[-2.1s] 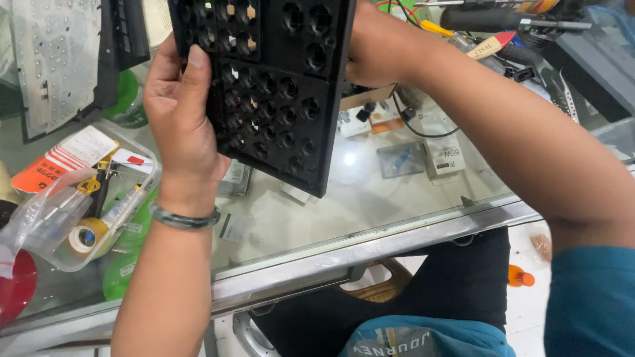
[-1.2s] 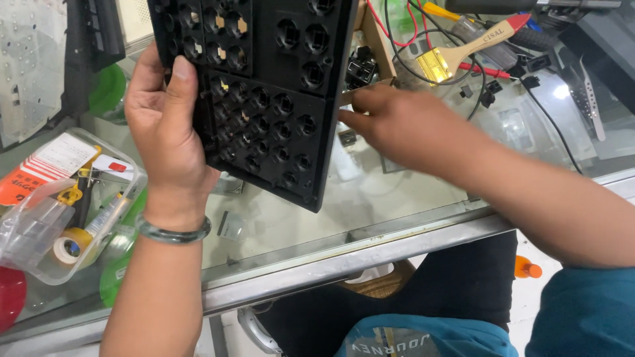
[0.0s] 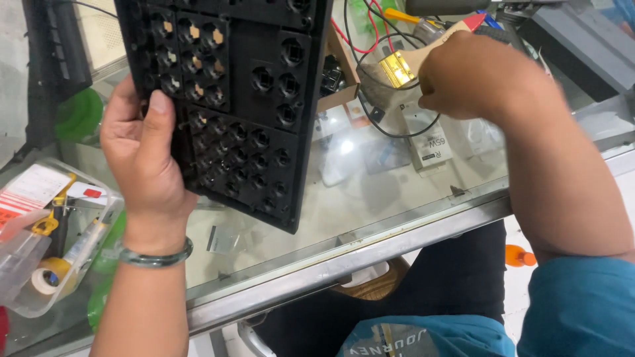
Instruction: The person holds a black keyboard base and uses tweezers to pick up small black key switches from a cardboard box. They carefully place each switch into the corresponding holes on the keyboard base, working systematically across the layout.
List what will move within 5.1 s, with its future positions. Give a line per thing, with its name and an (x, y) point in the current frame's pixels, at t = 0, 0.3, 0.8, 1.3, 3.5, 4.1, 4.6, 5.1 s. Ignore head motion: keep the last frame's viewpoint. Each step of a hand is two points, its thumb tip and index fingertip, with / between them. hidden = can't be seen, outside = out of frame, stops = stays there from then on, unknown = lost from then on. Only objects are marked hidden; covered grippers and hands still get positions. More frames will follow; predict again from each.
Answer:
black keyboard base: (228, 97) (222, 101) (222, 99) (229, 101) (223, 82) (229, 79) (230, 73) (249, 57)
small black keycap: (377, 115) (377, 115) (368, 113) (382, 128) hidden hidden hidden hidden
small black keycap: (463, 101) (463, 101) (463, 101) (463, 101) (463, 101) (428, 74) hidden hidden
left hand: (159, 98)/(152, 70) (154, 98)/(148, 72) (158, 98)/(152, 72) (160, 98)/(156, 71) (157, 96)/(152, 67) (159, 99)/(153, 70) (166, 98)/(161, 70) (185, 106)/(176, 76)
right hand: (428, 100)/(444, 106) (337, 70)/(329, 41) (401, 110)/(381, 105) (386, 91)/(388, 102) (466, 90)/(471, 60) (427, 82)/(423, 70) (538, 46)/(519, 39) (477, 76)/(489, 38)

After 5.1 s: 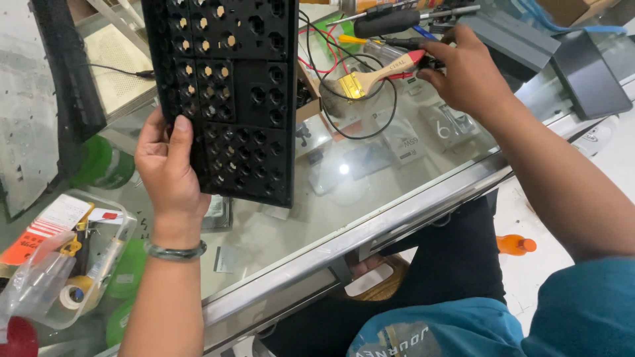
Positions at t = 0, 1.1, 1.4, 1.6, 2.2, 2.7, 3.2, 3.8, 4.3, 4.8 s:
black keyboard base: (228, 79) (235, 95) (217, 96) (214, 99) (287, 81) (367, 89) (355, 96) (345, 109) (325, 127) (301, 136)
curved metal tweezers: (482, 76) (482, 76) (482, 76) (482, 76) (484, 67) (514, 62) (447, 65) (366, 69) (303, 200) (281, 190)
small black keycap: hidden (441, 73) (439, 53) (322, 67) hidden hidden hidden hidden hidden hidden
left hand: (183, 120)/(174, 101) (181, 119)/(170, 99) (164, 116)/(157, 97) (163, 118)/(157, 98) (216, 127)/(208, 106) (264, 148)/(256, 123) (257, 147)/(256, 126) (249, 151)/(254, 115) (248, 148)/(257, 120) (249, 148)/(252, 146)
right hand: (422, 76)/(425, 45) (456, 76)/(444, 69) (432, 61)/(435, 47) (327, 73)/(325, 63) (479, 77)/(485, 64) (518, 72)/(519, 61) unknown

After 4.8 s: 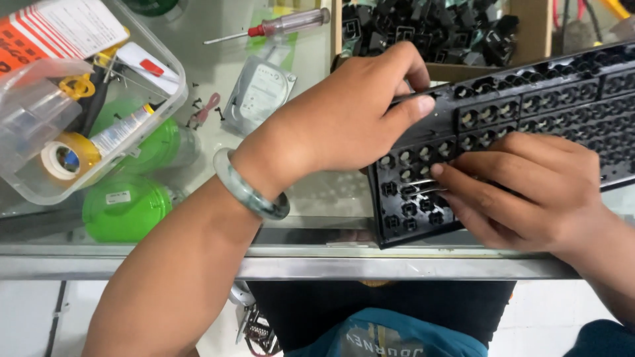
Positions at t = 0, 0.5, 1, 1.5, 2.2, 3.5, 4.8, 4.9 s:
black keyboard base: (541, 134) (523, 142) (512, 143) (509, 145) (506, 147) (508, 150) (523, 166) (533, 171)
curved metal tweezers: (435, 185) (425, 197) (421, 194) (418, 198) (419, 200) (417, 203) (399, 299) (403, 305)
left hand: (430, 99)/(420, 90) (420, 142)/(379, 137) (414, 120)/(378, 137) (410, 121)/(372, 140) (409, 126)/(377, 144) (408, 130)/(375, 148) (394, 134)/(371, 147) (393, 142)/(384, 176)
right hand: (444, 191)/(436, 173) (438, 203)/(431, 183) (438, 205)/(429, 180) (441, 214)/(425, 185) (443, 212)/(424, 185) (453, 222)/(426, 191) (396, 254)/(391, 249) (396, 257)/(401, 256)

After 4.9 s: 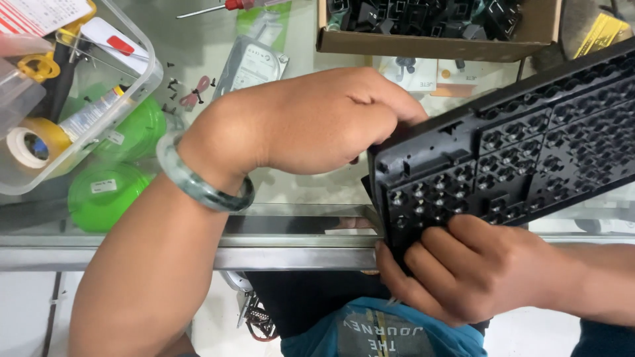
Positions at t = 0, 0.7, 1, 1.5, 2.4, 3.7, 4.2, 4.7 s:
black keyboard base: (536, 157) (567, 152) (630, 152) outside outside outside outside outside
curved metal tweezers: (393, 300) (417, 314) (427, 326) (439, 332) outside (448, 216) (448, 212) (443, 211)
small black keycap: (367, 184) (374, 191) (365, 31) hidden hidden hidden hidden hidden
left hand: (383, 126)/(374, 164) (353, 186)/(365, 174) (369, 68)/(385, 23) (383, 10)/outside (440, 147)/(433, 138) (430, 148)/(443, 105) (437, 170)/(450, 138) (437, 163)/(448, 137)
right hand: (388, 250)/(393, 248) (391, 274)/(411, 253) (401, 271)/(412, 258) (422, 275)/(421, 255) outside (438, 217)/(458, 211) (438, 213)/(457, 206) (435, 210)/(451, 204)

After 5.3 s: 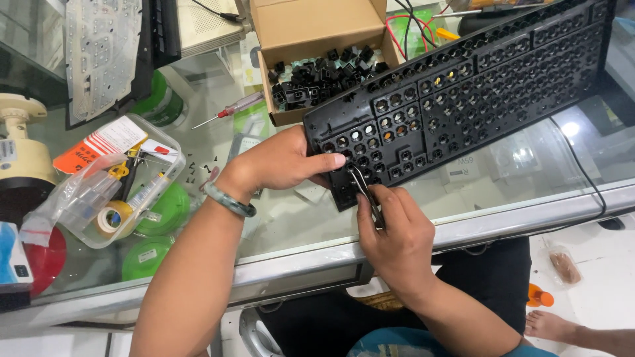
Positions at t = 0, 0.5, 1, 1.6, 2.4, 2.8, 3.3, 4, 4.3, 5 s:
black keyboard base: (456, 99) (455, 99) (455, 99) (457, 99) (457, 99) (450, 107) (447, 112) (452, 116) stops
curved metal tweezers: (368, 196) (368, 196) (368, 196) (368, 197) (363, 194) (367, 196) (382, 198) (383, 200) (378, 200) (384, 189)
small black keycap: hidden hidden hidden hidden hidden hidden hidden (321, 212) (312, 207) (349, 169)
left hand: (344, 162)/(355, 150) (344, 162)/(351, 157) (344, 162)/(350, 157) (343, 163)/(351, 156) (344, 163)/(349, 154) (347, 167)/(351, 147) (333, 188)/(331, 173) (317, 229)/(313, 200) (310, 215)/(309, 202) (344, 177)/(353, 158)
right hand: (365, 197)/(369, 188) (364, 196)/(371, 189) (364, 197)/(368, 190) (364, 197)/(369, 189) (364, 196)/(366, 192) (366, 200)/(371, 195) (380, 198)/(386, 186) (378, 201)/(382, 187) (375, 210)/(376, 195) (389, 193)/(383, 179)

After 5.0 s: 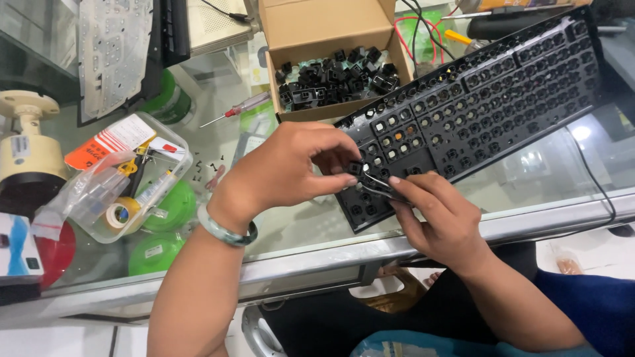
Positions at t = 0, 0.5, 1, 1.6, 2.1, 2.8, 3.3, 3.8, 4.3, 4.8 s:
black keyboard base: (461, 117) (461, 117) (461, 117) (461, 117) (461, 117) (458, 119) (464, 120) (467, 118) (474, 117) (478, 115)
curved metal tweezers: (389, 189) (384, 186) (383, 186) (384, 185) (421, 170) (395, 205) stops
left hand: (348, 177)/(358, 158) (356, 180)/(364, 162) (358, 182)/(367, 165) (356, 178)/(366, 163) (302, 94)/(290, 66) (358, 148)/(326, 153) (351, 134)/(340, 125) (360, 140)/(361, 138) (366, 144)/(365, 146) (368, 160)/(373, 149)
right hand: (394, 193)/(387, 180) (391, 191)/(384, 175) (393, 191)/(383, 177) (394, 191)/(386, 177) (418, 175)/(422, 159) (395, 210)/(400, 198) (393, 215)/(398, 195) (390, 211)/(394, 188) stops

